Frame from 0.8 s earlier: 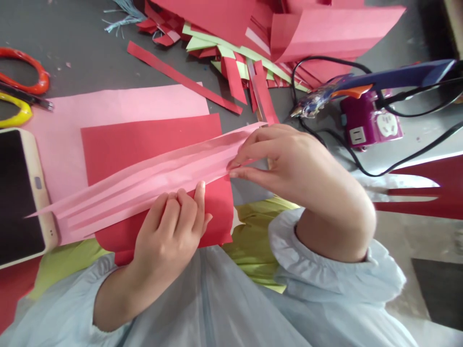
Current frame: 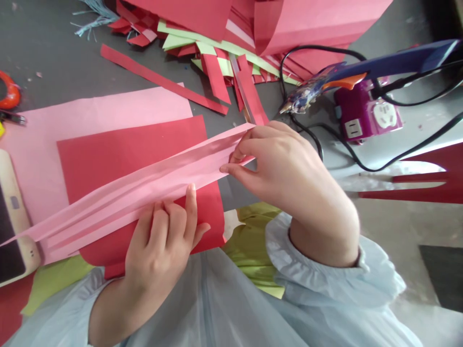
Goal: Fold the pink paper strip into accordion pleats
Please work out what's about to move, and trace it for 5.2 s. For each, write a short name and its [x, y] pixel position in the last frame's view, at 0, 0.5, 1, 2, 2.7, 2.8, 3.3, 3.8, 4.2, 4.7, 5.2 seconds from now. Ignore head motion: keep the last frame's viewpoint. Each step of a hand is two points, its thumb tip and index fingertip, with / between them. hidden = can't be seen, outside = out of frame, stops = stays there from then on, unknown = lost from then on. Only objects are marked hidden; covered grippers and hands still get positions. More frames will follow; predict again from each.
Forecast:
pleated pink paper strip: [141, 192] [140, 189] [141, 188] [144, 186] [139, 190] [139, 191] [164, 190] [163, 194] [154, 192] [138, 191] [140, 188]
left hand: [206, 225]/[192, 190] [215, 214]/[207, 179] [234, 212]/[228, 173] [246, 204]/[241, 163] [240, 211]/[220, 176] [231, 213]/[207, 184] [177, 241]/[137, 226] [129, 265]/[86, 258] [102, 260]/[86, 244] [96, 248]/[96, 226] [99, 253]/[96, 228]
right hand: [230, 164]/[234, 169] [231, 158]/[230, 163] [248, 152]/[246, 159] [275, 149]/[250, 166] [274, 159]/[246, 167] [271, 160]/[249, 171] [263, 166]/[251, 177] [262, 167]/[251, 173] [248, 174]/[231, 174] [168, 174]/[148, 170] [165, 181]/[151, 167]

